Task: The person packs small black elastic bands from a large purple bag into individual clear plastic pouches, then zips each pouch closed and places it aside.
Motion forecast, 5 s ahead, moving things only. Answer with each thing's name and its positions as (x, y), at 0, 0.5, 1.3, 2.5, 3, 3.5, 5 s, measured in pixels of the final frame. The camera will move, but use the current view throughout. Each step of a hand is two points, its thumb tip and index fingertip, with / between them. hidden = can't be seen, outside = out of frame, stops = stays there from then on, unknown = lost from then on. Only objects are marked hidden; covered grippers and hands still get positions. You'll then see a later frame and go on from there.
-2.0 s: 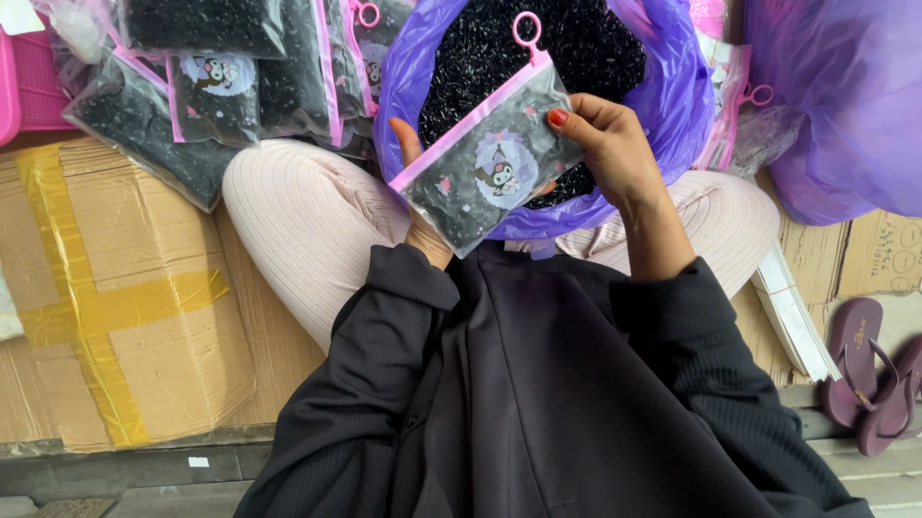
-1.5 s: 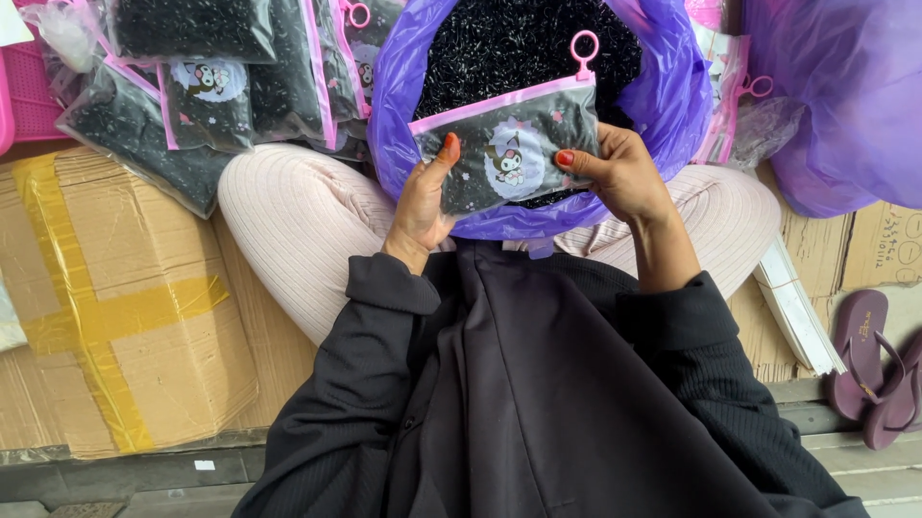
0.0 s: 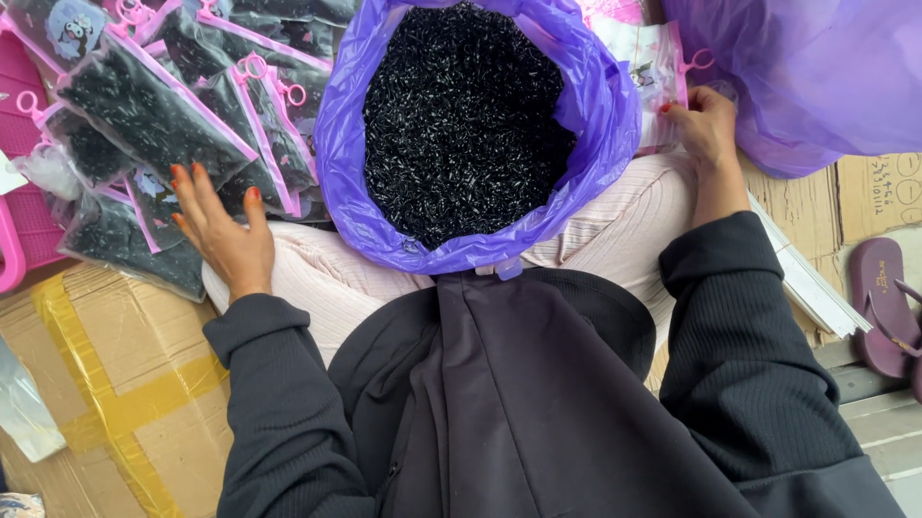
clear cartoon pouch with pink zipper: (645, 83) (775, 72) (463, 206) (484, 195) (480, 178) (476, 190) (351, 196)
left hand: (247, 193)/(198, 166) (412, 179)/(405, 145) (393, 144)/(405, 158) (480, 230)/(476, 209) (469, 207)/(465, 211) (497, 217)/(487, 219) (325, 199)/(330, 166)
right hand: (664, 111)/(670, 105) (772, 120)/(787, 112) (540, 194)/(543, 190) (542, 160)/(530, 152) (525, 164)/(561, 123) (498, 194)/(499, 186) (485, 213)/(454, 174)

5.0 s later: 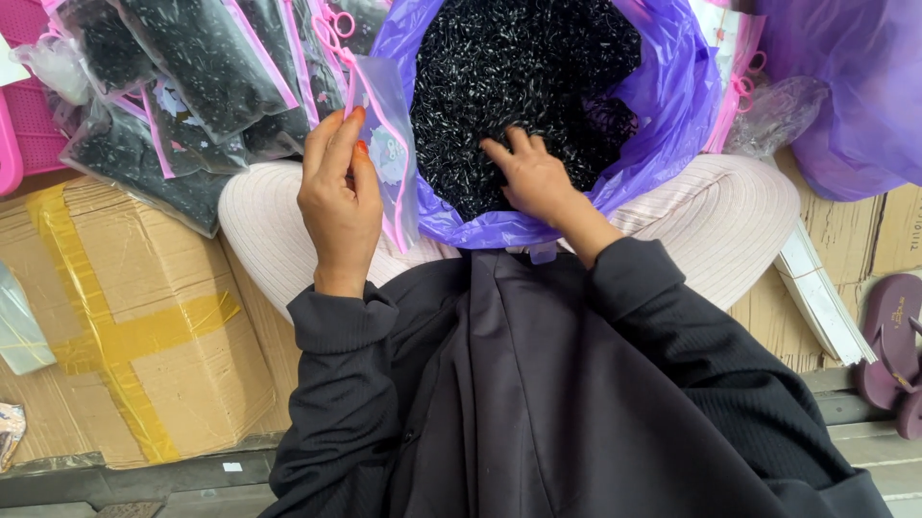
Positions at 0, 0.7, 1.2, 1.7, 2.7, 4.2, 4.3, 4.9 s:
left hand: (351, 148)/(362, 113) (349, 156)/(358, 125) (350, 157)/(356, 131) (355, 157)/(364, 132) (364, 160)/(376, 132) (357, 162)/(365, 139) stops
right hand: (508, 187)/(483, 140) (531, 93)/(537, 55) (557, 96)/(550, 91) (537, 155)/(537, 151) (514, 180)/(493, 154) (510, 192)/(487, 148) (555, 125)/(527, 107) (561, 118)/(592, 56)

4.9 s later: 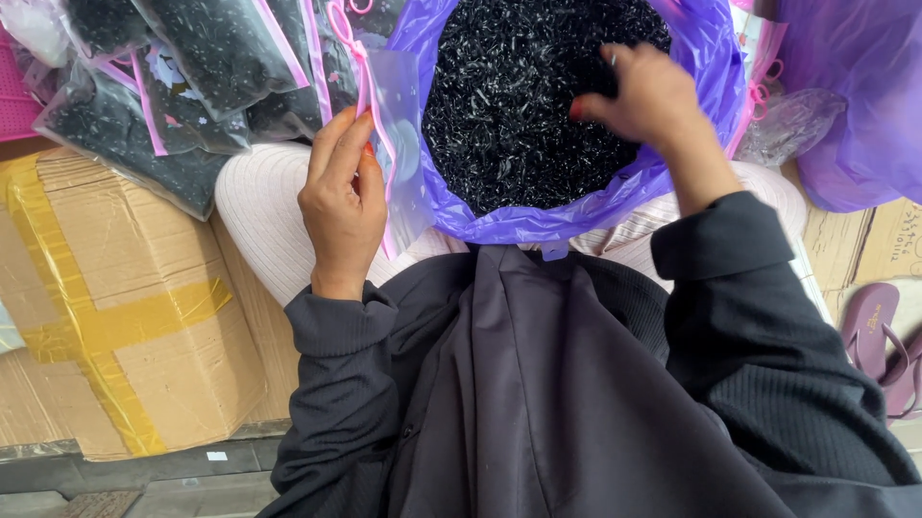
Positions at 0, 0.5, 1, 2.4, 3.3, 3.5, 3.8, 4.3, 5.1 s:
clear cartoon pouch with pink zipper: (395, 148) (404, 126) (465, 96) (527, 95) (531, 91) (546, 100) (566, 109) (559, 109) (539, 95)
handful of small black elastic bands: hidden hidden (588, 80) (549, 105) (534, 103) (540, 108) (554, 119) (547, 118) (533, 101)
left hand: (358, 151)/(371, 116) (397, 143)/(404, 94) (489, 141)/(448, 60) (508, 131)/(513, 50) (496, 78)/(510, 51) (530, 93)/(528, 58) (547, 101)/(548, 67) (532, 96)/(546, 75) (531, 92)/(528, 67)
right hand: (570, 110)/(606, 46) (498, 139)/(515, 37) (579, 92)/(574, 57) (607, 68)/(583, 57) (619, 82)/(592, 63) (553, 126)/(554, 138) (543, 138)/(534, 120) (573, 164)/(570, 177) (570, 121)/(636, 28)

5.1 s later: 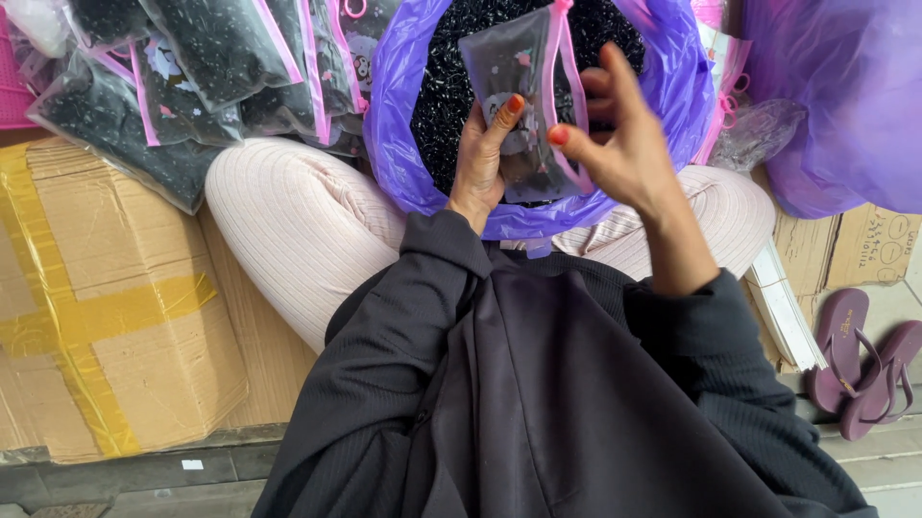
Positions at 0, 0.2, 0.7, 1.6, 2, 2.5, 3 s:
clear cartoon pouch with pink zipper: (524, 107) (528, 102) (556, 95) (552, 149) (554, 143) (517, 111) (514, 134)
handful of small black elastic bands: (519, 112) (525, 107) (552, 101) (548, 155) (550, 149) (517, 118) (514, 140)
left hand: (516, 103)/(514, 81) (511, 94)/(518, 79) (551, 129)/(545, 104) (530, 105)/(538, 89) (523, 104)/(537, 80) (418, 64)/(431, 90) (481, 138)/(466, 92)
right hand: (552, 127)/(611, 46) (559, 115)/(580, 85) (599, 98)/(599, 84) (552, 128)/(555, 56) (519, 77)/(519, 73) (626, 103)/(624, 50) (567, 156)/(571, 153)

